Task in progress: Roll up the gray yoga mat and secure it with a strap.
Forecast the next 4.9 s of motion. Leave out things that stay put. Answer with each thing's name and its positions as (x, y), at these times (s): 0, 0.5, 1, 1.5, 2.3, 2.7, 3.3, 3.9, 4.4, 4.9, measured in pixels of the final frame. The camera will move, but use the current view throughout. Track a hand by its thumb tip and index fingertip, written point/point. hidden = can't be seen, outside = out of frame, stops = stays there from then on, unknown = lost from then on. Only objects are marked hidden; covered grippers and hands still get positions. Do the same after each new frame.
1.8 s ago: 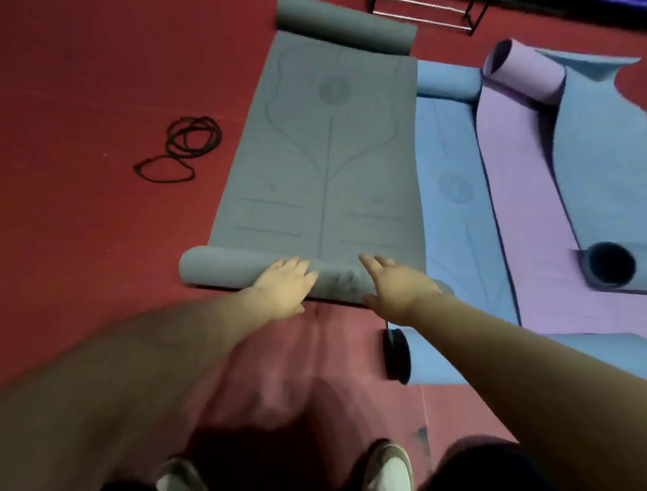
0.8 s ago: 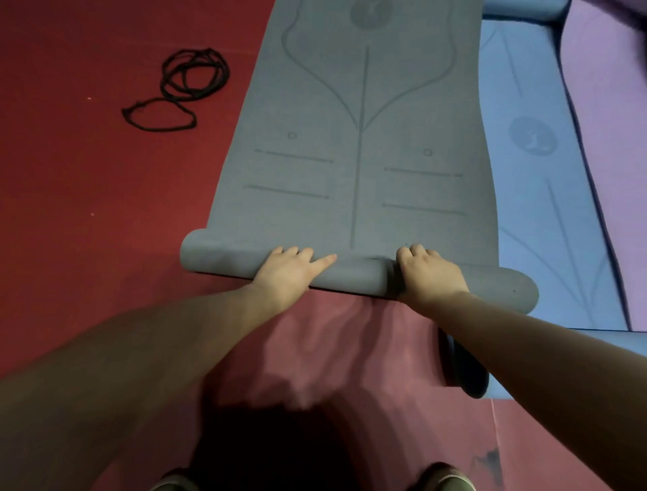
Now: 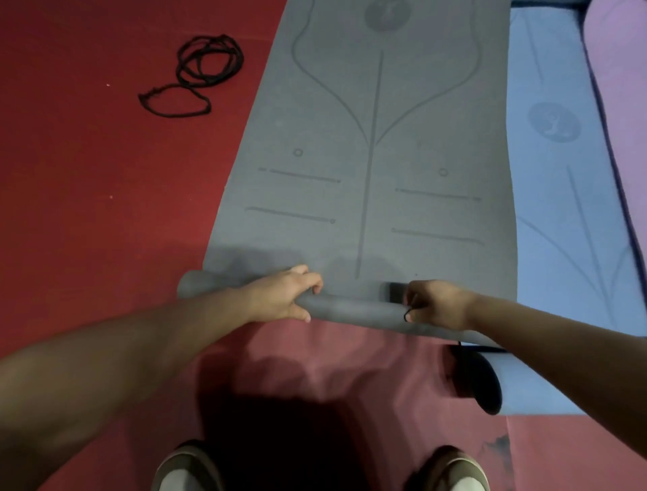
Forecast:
gray yoga mat: (368, 177) (370, 171) (370, 176) (370, 168) (374, 173) (374, 162) (377, 156) (377, 146) (387, 160) (386, 157)
left hand: (311, 321)/(316, 294) (301, 306)/(306, 278) (306, 315)/(312, 282) (310, 298)/(309, 276) (312, 316)/(319, 276) (313, 296)/(315, 265) (321, 291)/(312, 264) (301, 259)/(310, 242) (300, 304)/(316, 275) (309, 312)/(310, 260)
right hand: (407, 316)/(409, 306) (400, 300)/(405, 282) (401, 324)/(411, 299) (397, 320)/(406, 283) (406, 302)/(410, 279) (406, 306)/(418, 286) (445, 270)/(459, 268) (417, 284)/(433, 258) (428, 313)/(437, 285) (431, 283)/(443, 276)

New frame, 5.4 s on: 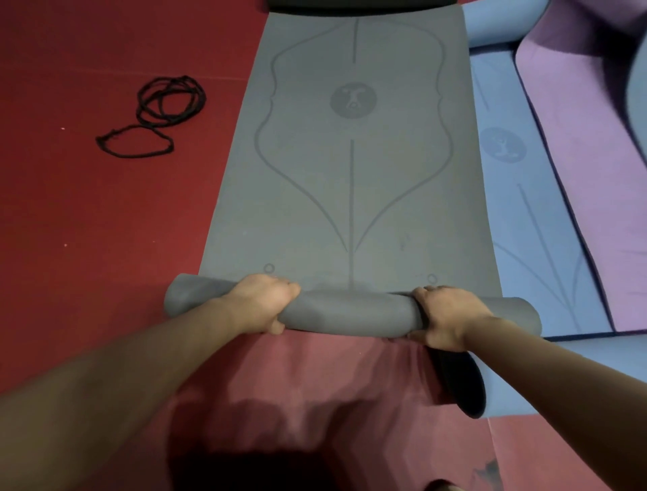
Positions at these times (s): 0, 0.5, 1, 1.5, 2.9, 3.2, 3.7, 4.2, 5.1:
left hand: (282, 321)/(287, 298) (293, 334)/(297, 296) (292, 342)/(294, 289) (283, 311)/(296, 273) (282, 357)/(288, 288) (285, 329)/(293, 280) (289, 343)/(291, 301) (294, 326)/(292, 288) (268, 327)/(283, 276)
right hand: (403, 332)/(412, 299) (411, 325)/(409, 294) (410, 297)/(411, 275) (404, 319)/(407, 275) (406, 291)/(412, 271) (404, 316)/(412, 267) (419, 335)/(415, 304) (416, 318)/(419, 281) (403, 319)/(410, 272)

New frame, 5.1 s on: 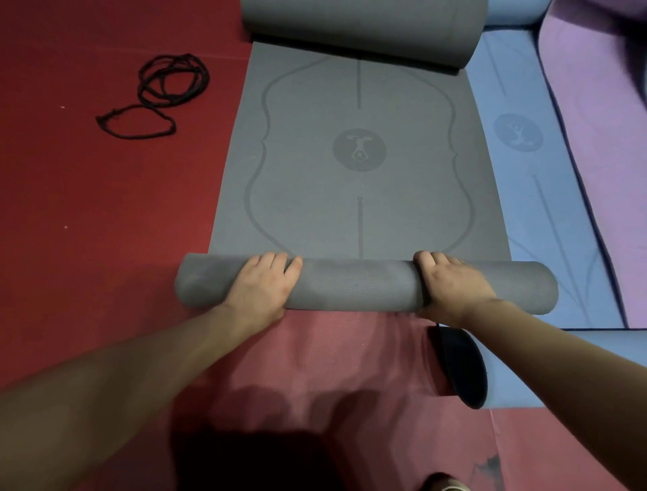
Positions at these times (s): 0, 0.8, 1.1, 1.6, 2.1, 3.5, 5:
gray yoga mat: (360, 167) (363, 174) (362, 172) (363, 167) (366, 171) (364, 176) (365, 193)
left hand: (270, 315)/(286, 264) (278, 328)/(290, 275) (284, 311)/(286, 276) (286, 329)/(282, 268) (278, 319)/(288, 274) (285, 299)/(275, 272) (275, 309)/(284, 263)
right hand: (408, 312)/(418, 264) (417, 316)/(410, 264) (422, 299)/(419, 270) (402, 308)/(419, 264) (412, 315)/(421, 273) (415, 285)/(421, 260) (423, 307)/(424, 274)

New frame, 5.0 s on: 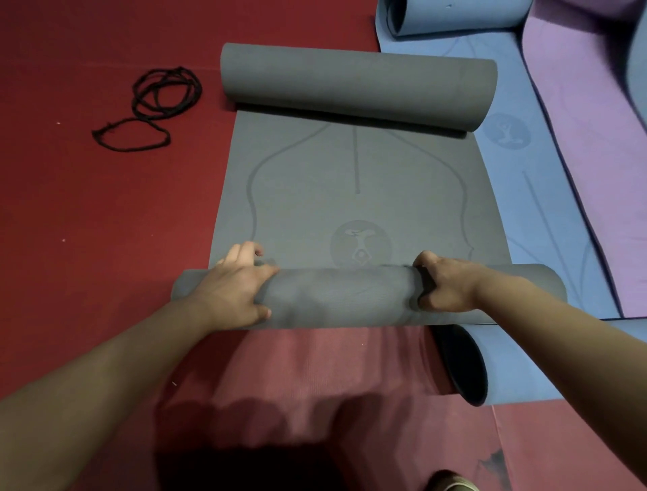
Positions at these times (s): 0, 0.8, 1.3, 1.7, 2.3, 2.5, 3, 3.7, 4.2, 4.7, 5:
gray yoga mat: (358, 194) (356, 189) (361, 191) (362, 189) (341, 212) (337, 211) (337, 207) (342, 203) (343, 203) (346, 212) (346, 207)
left hand: (273, 312)/(281, 266) (257, 330)/(264, 272) (276, 313)/(279, 259) (272, 327)/(276, 255) (270, 341)/(272, 298) (265, 342)/(273, 298) (285, 364)/(280, 281) (276, 330)/(286, 262) (270, 326)/(286, 263) (280, 317)/(293, 247) (275, 328)/(282, 260)
right hand: (420, 304)/(419, 271) (407, 311)/(420, 266) (405, 317)/(408, 254) (404, 321)/(415, 256) (402, 326)/(400, 255) (395, 320)/(403, 265) (387, 309)/(394, 264) (384, 314)/(396, 250) (389, 310)/(397, 249) (392, 302)/(396, 245) (388, 304)/(403, 251)

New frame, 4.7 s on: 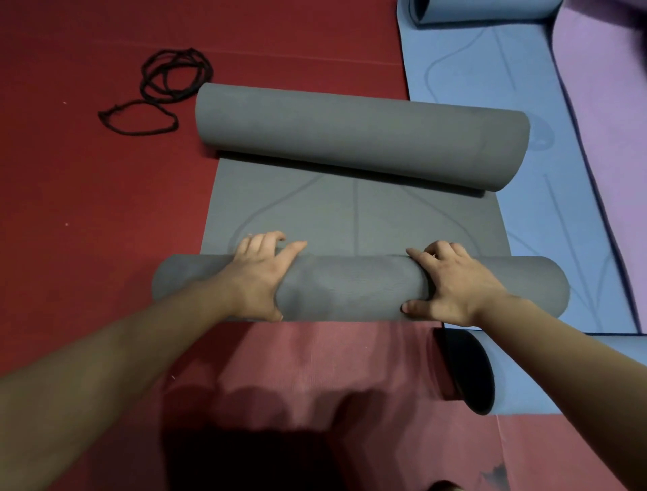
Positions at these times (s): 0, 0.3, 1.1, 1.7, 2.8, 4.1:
gray yoga mat: (357, 211) (356, 205) (358, 223) (357, 236) (360, 250) (362, 230)
left hand: (283, 317)/(299, 244) (277, 326)/(288, 257) (275, 346)/(285, 265) (290, 330)/(299, 254) (289, 360)/(296, 277) (294, 333)/(302, 262)
right hand: (400, 308)/(407, 247) (395, 310)/(415, 254) (395, 311)/(407, 249) (398, 327)/(404, 264) (392, 322)/(406, 277) (372, 290)/(393, 257)

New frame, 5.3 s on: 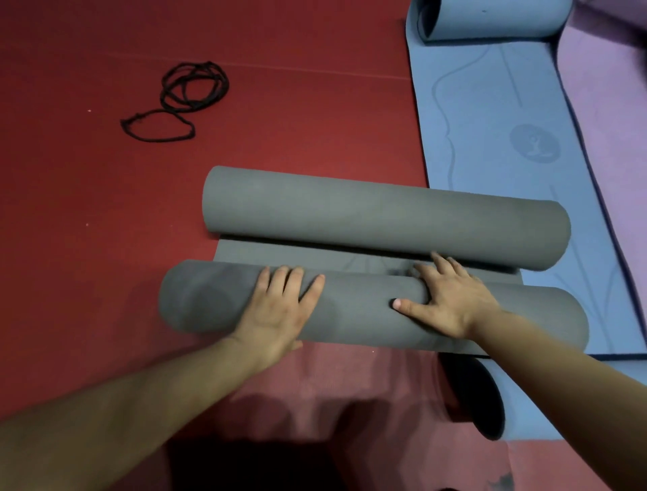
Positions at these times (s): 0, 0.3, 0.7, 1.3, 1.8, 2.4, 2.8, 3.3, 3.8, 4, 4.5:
left hand: (291, 363)/(307, 281) (308, 327)/(323, 260) (296, 357)/(305, 274) (300, 334)/(312, 266) (302, 334)/(298, 266) (296, 328)/(300, 264) (297, 320)/(299, 256) (298, 317)/(313, 253) (302, 323)/(307, 241) (308, 331)/(306, 251) (303, 327)/(314, 262)
right hand: (390, 302)/(414, 269) (406, 333)/(419, 266) (405, 340)/(416, 269) (399, 305)/(422, 273) (400, 283)/(426, 241) (402, 315)/(423, 265) (402, 321)/(419, 263) (403, 315)/(420, 248) (404, 312)/(414, 250) (403, 309)/(423, 261) (396, 311)/(413, 243)

